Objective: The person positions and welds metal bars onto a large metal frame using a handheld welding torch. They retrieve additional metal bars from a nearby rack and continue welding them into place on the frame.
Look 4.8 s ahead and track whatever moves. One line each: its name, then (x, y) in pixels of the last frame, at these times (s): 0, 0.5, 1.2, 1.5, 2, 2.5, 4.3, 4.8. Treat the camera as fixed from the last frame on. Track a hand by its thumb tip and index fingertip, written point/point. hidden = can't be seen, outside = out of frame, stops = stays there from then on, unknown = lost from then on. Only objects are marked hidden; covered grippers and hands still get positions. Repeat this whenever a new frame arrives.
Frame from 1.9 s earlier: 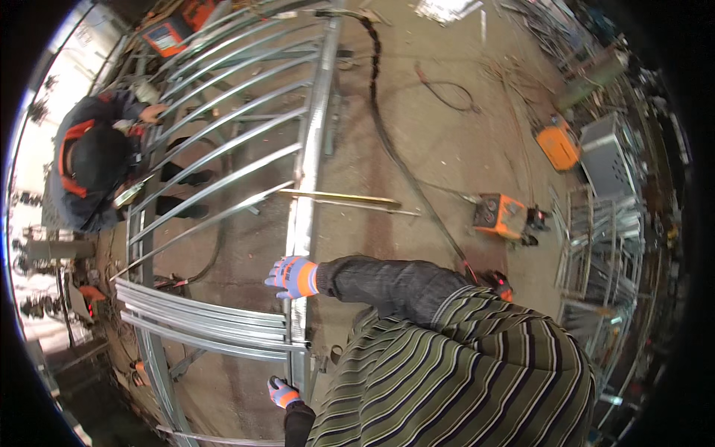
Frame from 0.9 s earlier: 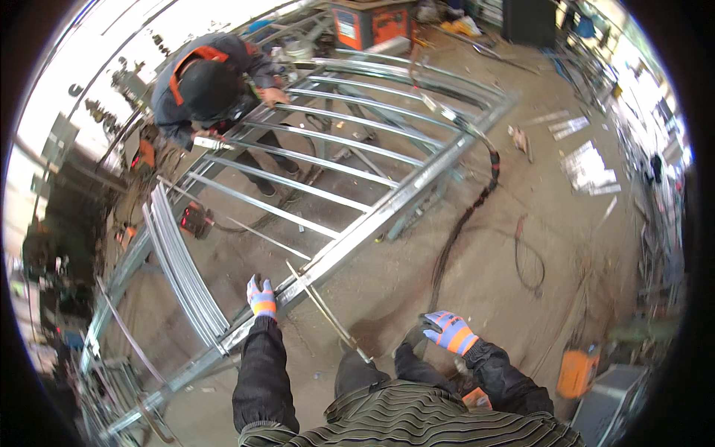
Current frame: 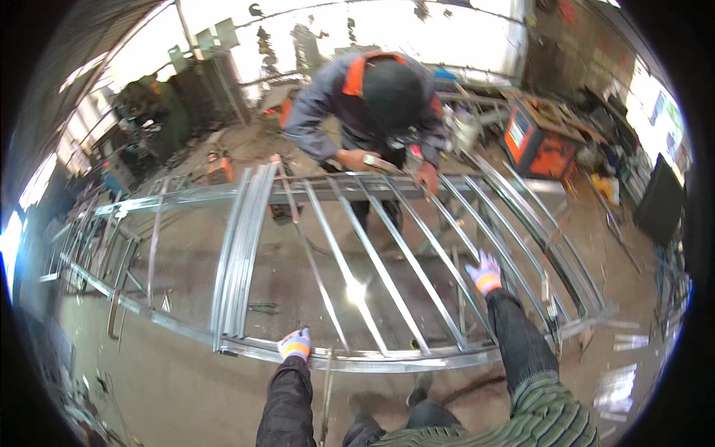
left hand: (307, 329)/(301, 336) (300, 344)/(292, 346) (309, 344)/(300, 347) (308, 346)/(302, 349) (308, 349)/(300, 353) (287, 347)/(283, 351) stops
right hand: (464, 269)/(482, 248) (471, 271)/(484, 250) (486, 273)/(499, 256) (478, 263)/(499, 252) (479, 263)/(499, 252) (471, 261)/(485, 246) (465, 256)/(481, 241) (446, 273)/(455, 255)

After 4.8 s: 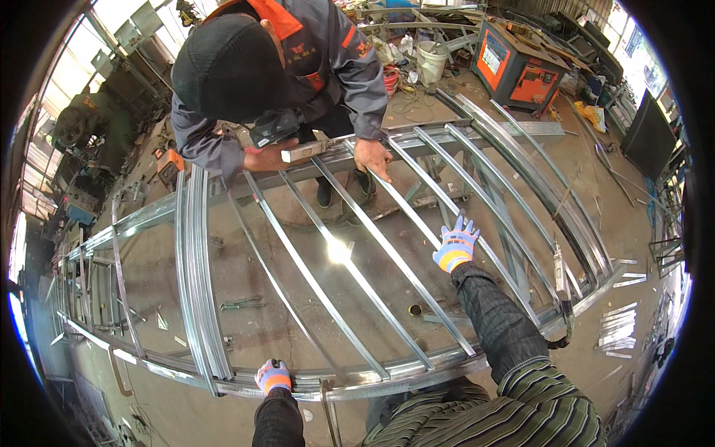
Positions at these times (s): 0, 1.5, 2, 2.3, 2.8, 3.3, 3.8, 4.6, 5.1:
right hand: (439, 254)/(447, 227) (439, 254)/(448, 227) (438, 253)/(447, 226) (437, 253)/(447, 226) (438, 253)/(447, 226) (438, 252)/(447, 225) (404, 274)/(420, 239) stops

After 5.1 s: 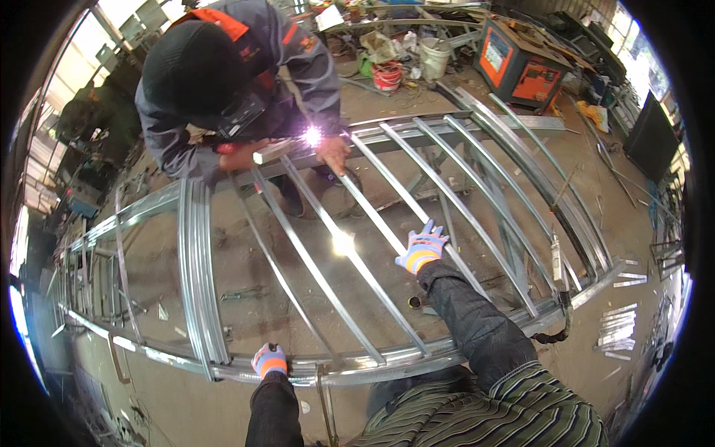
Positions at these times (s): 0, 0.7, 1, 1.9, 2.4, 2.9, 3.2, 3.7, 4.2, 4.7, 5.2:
left hand: (278, 347)/(273, 350) (280, 345)/(274, 348) (279, 344)/(274, 348) (289, 337)/(281, 341) (282, 341)/(276, 345) stops

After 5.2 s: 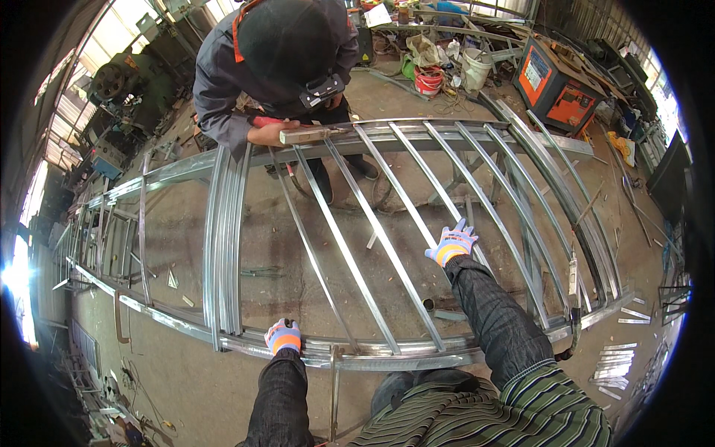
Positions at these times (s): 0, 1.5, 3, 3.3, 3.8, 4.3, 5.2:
left hand: (293, 322)/(286, 325) (305, 310)/(301, 313) (287, 322)/(284, 325) (291, 322)/(285, 324) stops
right hand: (429, 253)/(450, 226) (407, 242)/(414, 215) (383, 254)/(397, 231) (385, 259)/(399, 233) (388, 259)/(403, 233) (389, 259)/(403, 232) (350, 264)/(365, 236)

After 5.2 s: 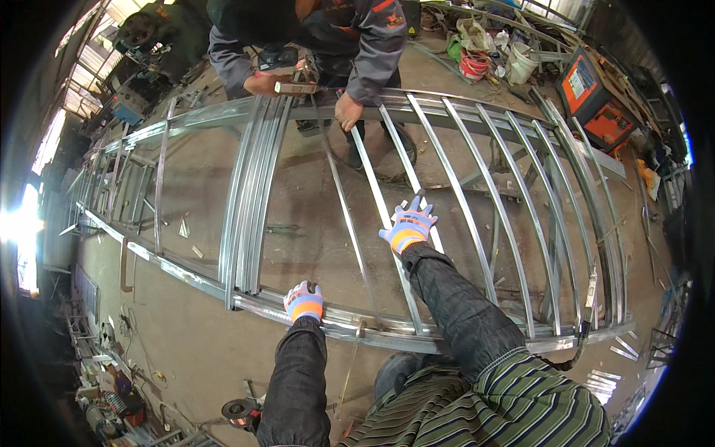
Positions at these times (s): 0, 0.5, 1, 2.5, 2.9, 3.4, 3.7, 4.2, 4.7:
bundle of silver metal bars: (249, 192) (249, 192) (249, 192) (249, 192) (249, 192) (249, 192) (249, 192) (249, 192) (264, 171)
left hand: (315, 285)/(307, 287) (317, 286)/(308, 287) (305, 283)/(299, 283) (360, 291)/(361, 282) (317, 277)/(314, 259) (256, 272)/(247, 265) (255, 253)/(246, 248) (237, 237)/(231, 223) (274, 240)/(282, 234)
right hand: (384, 234)/(402, 208) (387, 232)/(407, 208) (372, 232)/(394, 208) (311, 360)/(313, 330) (261, 327)/(273, 299) (267, 271)/(287, 250) (280, 267)/(297, 247) (290, 247)/(308, 234) (292, 249)/(288, 240)

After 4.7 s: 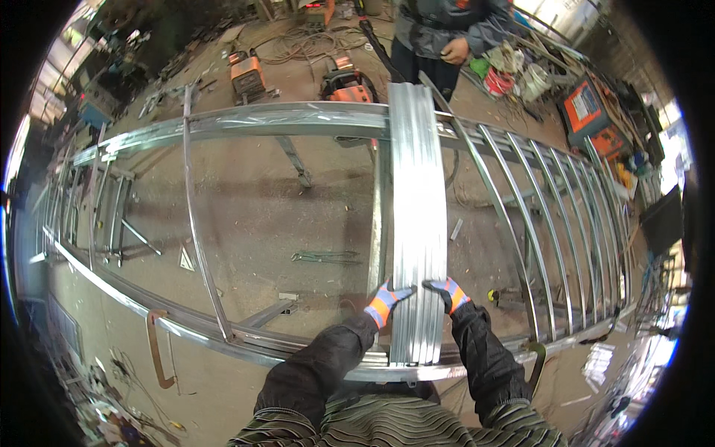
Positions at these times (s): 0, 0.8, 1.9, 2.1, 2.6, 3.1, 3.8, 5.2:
bundle of silver metal bars: (418, 212) (364, 263) (141, 207) (148, 213) (153, 220) (140, 226) (140, 226) hidden
left hand: (411, 289)/(408, 278) (389, 310)/(382, 289) (148, 227)/(155, 225) (152, 231)/(160, 226) (162, 248)/(169, 243) (123, 270)/(123, 262) (276, 443)/(275, 440) outside
right hand: (429, 295)/(420, 285) (405, 300)/(398, 304) (173, 232)/(171, 223) (177, 241)/(171, 229) (181, 258)/(176, 249) (192, 261)/(196, 257) (185, 415)/(179, 409) outside

